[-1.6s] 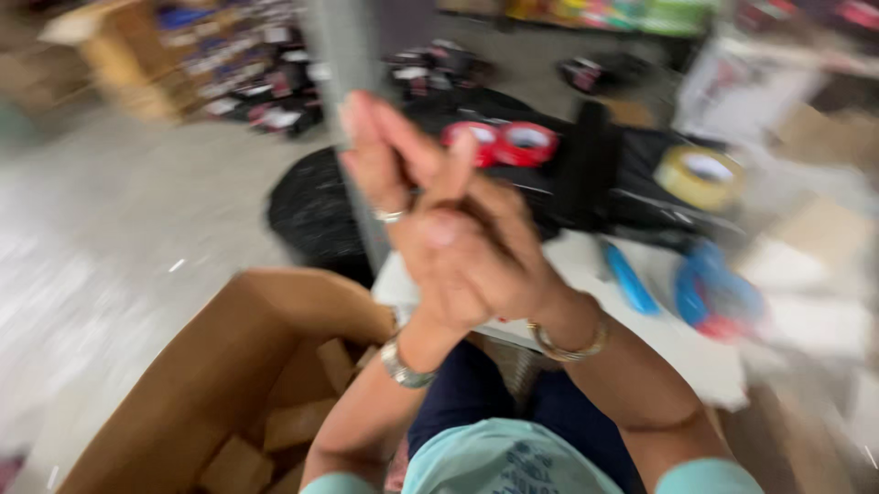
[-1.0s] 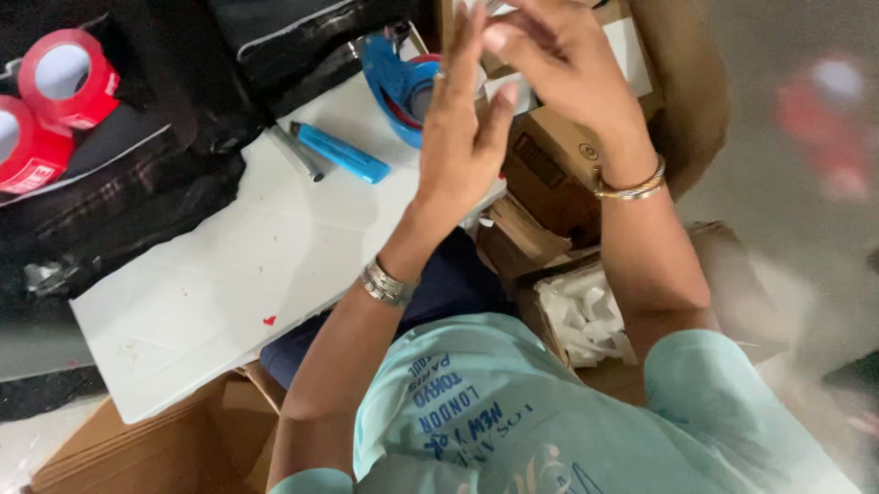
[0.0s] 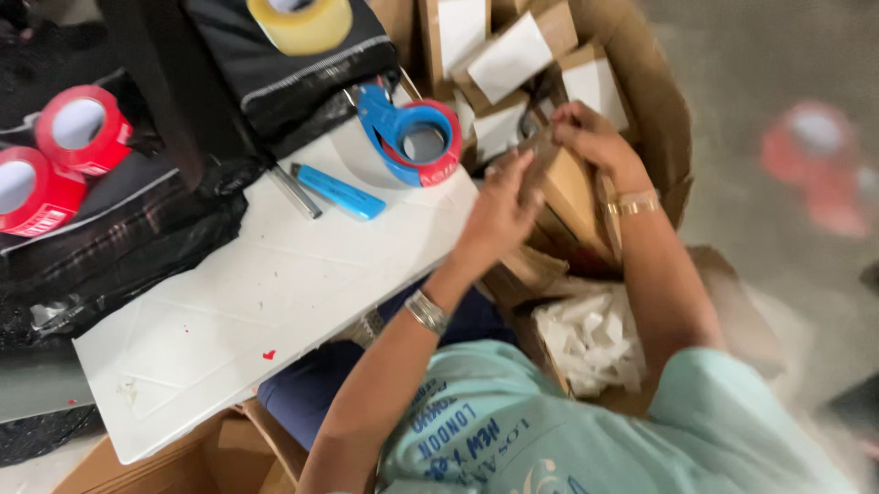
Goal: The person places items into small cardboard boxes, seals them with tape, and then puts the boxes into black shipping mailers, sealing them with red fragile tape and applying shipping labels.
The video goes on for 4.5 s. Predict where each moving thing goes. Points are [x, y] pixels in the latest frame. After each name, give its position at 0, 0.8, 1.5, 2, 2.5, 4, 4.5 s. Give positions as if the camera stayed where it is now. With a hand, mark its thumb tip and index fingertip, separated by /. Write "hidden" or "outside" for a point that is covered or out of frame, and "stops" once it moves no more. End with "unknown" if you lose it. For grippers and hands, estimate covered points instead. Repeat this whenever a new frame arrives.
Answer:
brown Dove cardboard box: [570, 199] [580, 217] hidden [87, 345] [28, 434] [27, 442] [124, 311]
white shipping label: hidden hidden hidden [269, 299] [226, 375] [244, 326] [544, 281]
left hand: [543, 191]/[529, 147] [574, 216]/[522, 177] [354, 256]/[144, 200] [194, 395]/[81, 388] [110, 373]/[43, 352] [101, 370]/[44, 357] [64, 351]/[36, 332]
right hand: [554, 132]/[552, 122] [621, 140]/[626, 146] [566, 151]/[534, 71] [302, 309]/[268, 228] [216, 412]/[176, 398] [257, 419]/[242, 420] [566, 232]/[553, 248]

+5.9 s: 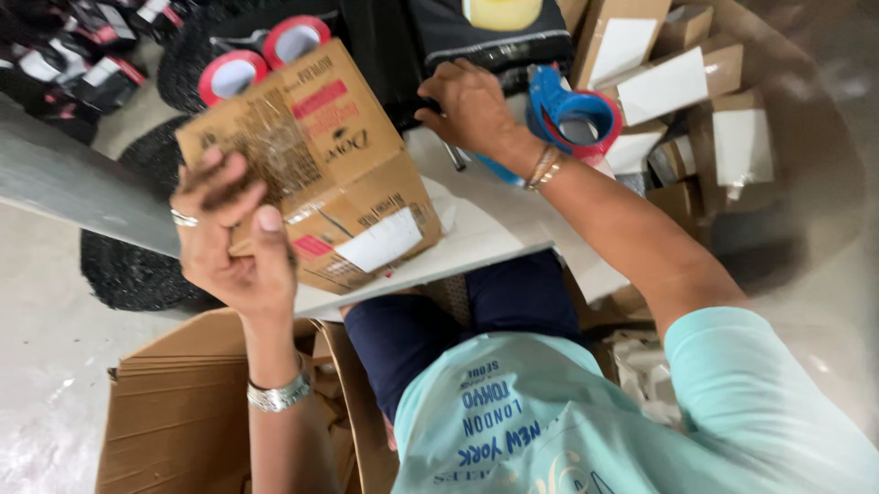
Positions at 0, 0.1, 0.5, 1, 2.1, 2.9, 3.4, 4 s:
brown Dove cardboard box: [316, 167] [318, 170] [323, 172] [321, 173] [314, 189] [308, 194] [307, 194] [267, 184]
black plastic shipping mailer: hidden hidden hidden hidden [370, 13] [367, 1] outside [433, 363]
left hand: [269, 202]/[263, 186] [279, 201]/[267, 184] [289, 198]/[280, 188] [288, 201]/[280, 190] [282, 208]/[273, 195] [281, 213]/[268, 201] [273, 205]/[259, 192] [216, 311]/[194, 296]
right hand: [421, 115]/[425, 95] [410, 114]/[413, 91] [411, 101]/[415, 104] [420, 61]/[422, 65] [402, 81]/[406, 80] outside outside [359, 323]/[353, 256]

